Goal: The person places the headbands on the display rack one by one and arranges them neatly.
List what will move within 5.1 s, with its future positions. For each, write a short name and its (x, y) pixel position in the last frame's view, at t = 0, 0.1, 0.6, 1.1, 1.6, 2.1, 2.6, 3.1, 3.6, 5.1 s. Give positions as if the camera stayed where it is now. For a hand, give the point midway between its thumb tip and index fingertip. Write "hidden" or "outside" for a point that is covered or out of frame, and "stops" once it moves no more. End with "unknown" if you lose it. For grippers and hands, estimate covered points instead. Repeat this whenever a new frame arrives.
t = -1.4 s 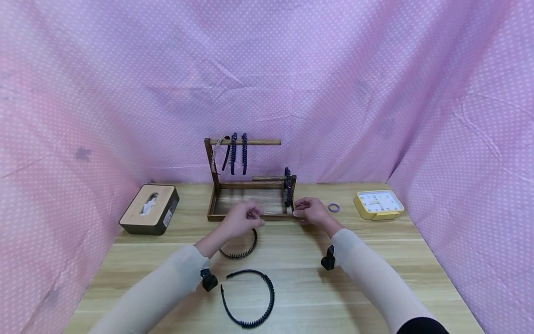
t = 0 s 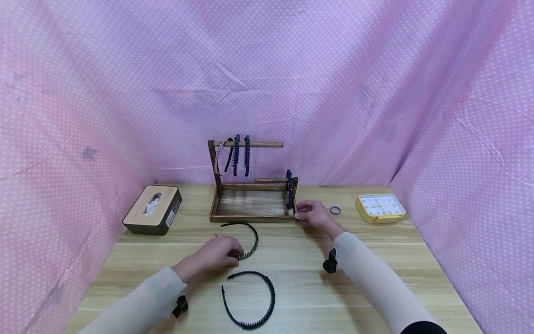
pink patterned toothed headband: (257, 238) (257, 238) (257, 234) (253, 215) (249, 193) (257, 181) (268, 180) (280, 182) (282, 183) (282, 186)
left hand: (239, 262) (238, 262) (236, 258) (235, 244) (237, 220) (248, 204) (266, 196) (278, 195) (279, 195) (264, 234)

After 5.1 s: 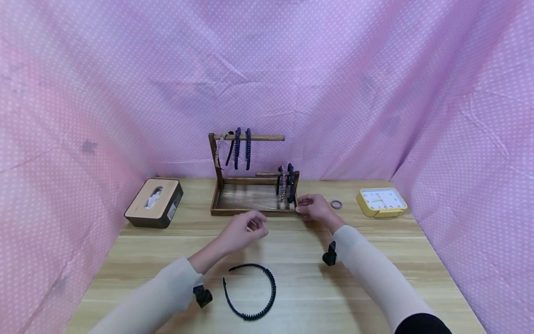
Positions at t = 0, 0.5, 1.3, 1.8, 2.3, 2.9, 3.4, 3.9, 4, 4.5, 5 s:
dark navy toothed headband: (274, 288) (274, 288) (274, 288) (273, 288) (271, 271) (252, 243) (252, 225) (254, 201) (252, 197) (250, 180) (261, 177)
left hand: (265, 228) (257, 284) (255, 323) (254, 325) (251, 306) (243, 262) (240, 238) (243, 215) (243, 210) (243, 193) (258, 184)

